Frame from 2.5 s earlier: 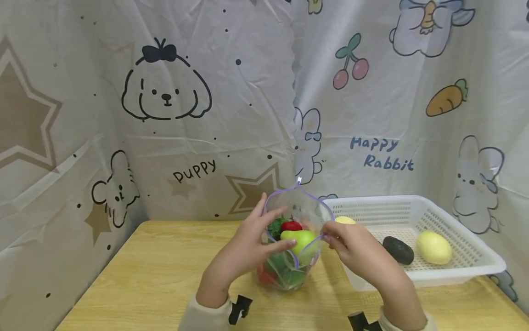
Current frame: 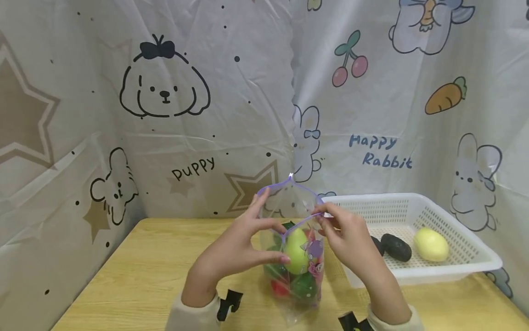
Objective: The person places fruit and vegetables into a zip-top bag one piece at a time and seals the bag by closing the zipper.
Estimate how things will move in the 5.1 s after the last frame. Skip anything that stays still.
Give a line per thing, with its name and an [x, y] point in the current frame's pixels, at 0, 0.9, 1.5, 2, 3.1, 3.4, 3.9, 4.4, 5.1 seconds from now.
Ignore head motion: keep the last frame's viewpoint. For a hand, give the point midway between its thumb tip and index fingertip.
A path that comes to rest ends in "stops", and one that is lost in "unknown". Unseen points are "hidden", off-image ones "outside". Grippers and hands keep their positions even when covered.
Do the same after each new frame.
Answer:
clear zip-top bag with purple zipper, holding produce: [293, 250] [291, 256] [289, 250] [281, 236] stops
dark avocado: [376, 246] [376, 246] [376, 246] [376, 246] [363, 242] [361, 254] [358, 254] [355, 253] [358, 247]
left hand: [281, 240] [263, 205] [260, 199] [254, 203] stops
right hand: [307, 216] [303, 217] [316, 209] [337, 206] [351, 244] [350, 247] [343, 250] [342, 253] [343, 245]

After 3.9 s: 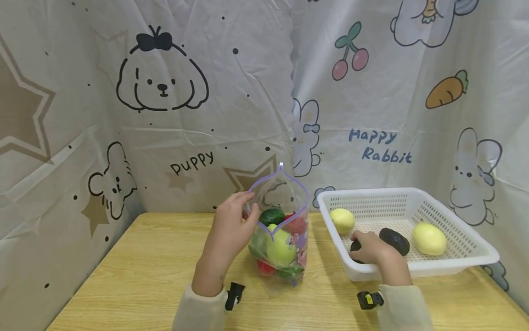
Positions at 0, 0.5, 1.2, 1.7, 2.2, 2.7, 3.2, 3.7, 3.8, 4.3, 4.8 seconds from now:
dark avocado: [357, 249] [354, 248] [357, 242] [351, 207] [316, 200] [310, 206] [309, 207] hidden hidden hidden [294, 230]
left hand: [251, 199] [249, 198] [252, 198] [252, 198] [258, 200] [259, 201] [260, 201] [260, 201] [260, 201] [259, 199] [265, 204]
right hand: [342, 245] [341, 248] [342, 240] [335, 204] [307, 199] [299, 203] [296, 204] [302, 214] [303, 214] [318, 221] [302, 203]

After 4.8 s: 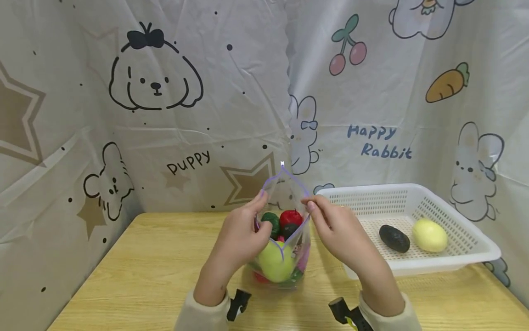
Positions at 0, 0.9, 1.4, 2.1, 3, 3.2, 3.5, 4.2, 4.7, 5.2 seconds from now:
dark avocado: [394, 238] [392, 238] [392, 238] [383, 244] [374, 244] [369, 231] [360, 206] [314, 187] [295, 193] [270, 220]
right hand: [298, 203] [328, 198] [380, 222] [366, 236] [355, 240] [351, 228] [342, 203] [302, 191] [288, 195] [294, 201]

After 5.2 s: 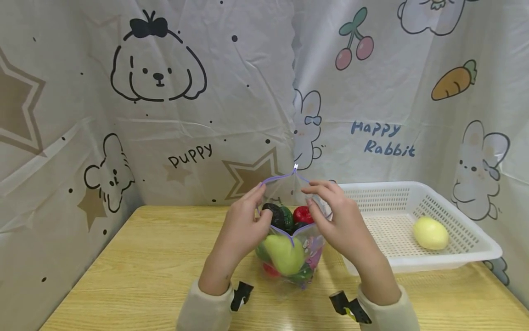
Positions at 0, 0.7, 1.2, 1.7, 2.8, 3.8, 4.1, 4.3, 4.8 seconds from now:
round pale yellow pear: [431, 234] [431, 234] [431, 234] [431, 234] [423, 227] [409, 222] [398, 203] [384, 192] [324, 176]
right hand: [298, 197] [311, 194] [313, 192] [396, 191] [406, 223] [388, 216] [377, 198] [363, 187] [307, 174]

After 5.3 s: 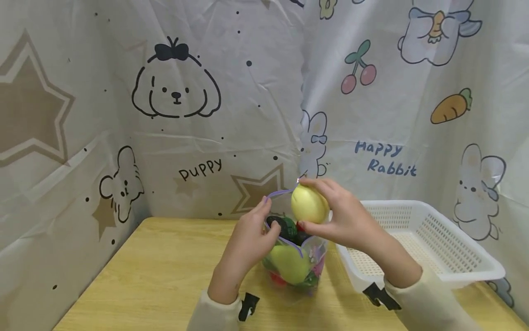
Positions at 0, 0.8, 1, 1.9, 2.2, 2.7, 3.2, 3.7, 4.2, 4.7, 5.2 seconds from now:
round pale yellow pear: [309, 204] [312, 240] stops
round pale yellow pear: [349, 230] [349, 230] [349, 230] [349, 230] [349, 231] [356, 242] [359, 245] [357, 210] [349, 176] [299, 203] [297, 215]
right hand: [292, 202] [305, 194] [308, 194] [337, 210] [332, 225] [336, 235] [339, 241] [340, 210] [336, 177] [289, 204] [292, 198]

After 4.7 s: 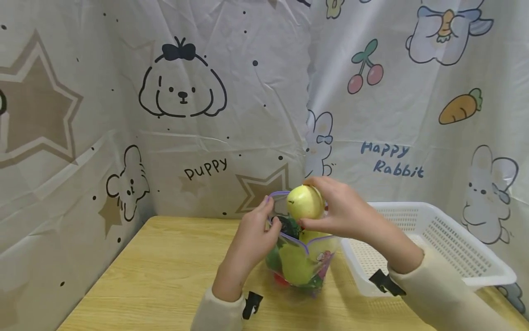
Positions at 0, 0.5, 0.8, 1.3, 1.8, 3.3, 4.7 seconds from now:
clear zip-top bag with purple zipper, holding produce: [301, 245] [301, 245] [301, 245] [299, 246] [303, 239] [291, 242] [287, 250]
dark avocado: [282, 226] [282, 226] [282, 226] [284, 227] [282, 238] [286, 249] [283, 252]
round pale yellow pear: [317, 243] [317, 243] [317, 243] [311, 241] [308, 216] [302, 223] [298, 227]
round pale yellow pear: [305, 204] [302, 216] [303, 217] [303, 216] [286, 212] [263, 230] [260, 236]
left hand: [271, 205] [270, 205] [271, 205] [270, 205] [265, 203] [255, 201] [238, 207]
right hand: [294, 204] [298, 198] [303, 199] [296, 246] [312, 213] [327, 203] [327, 206]

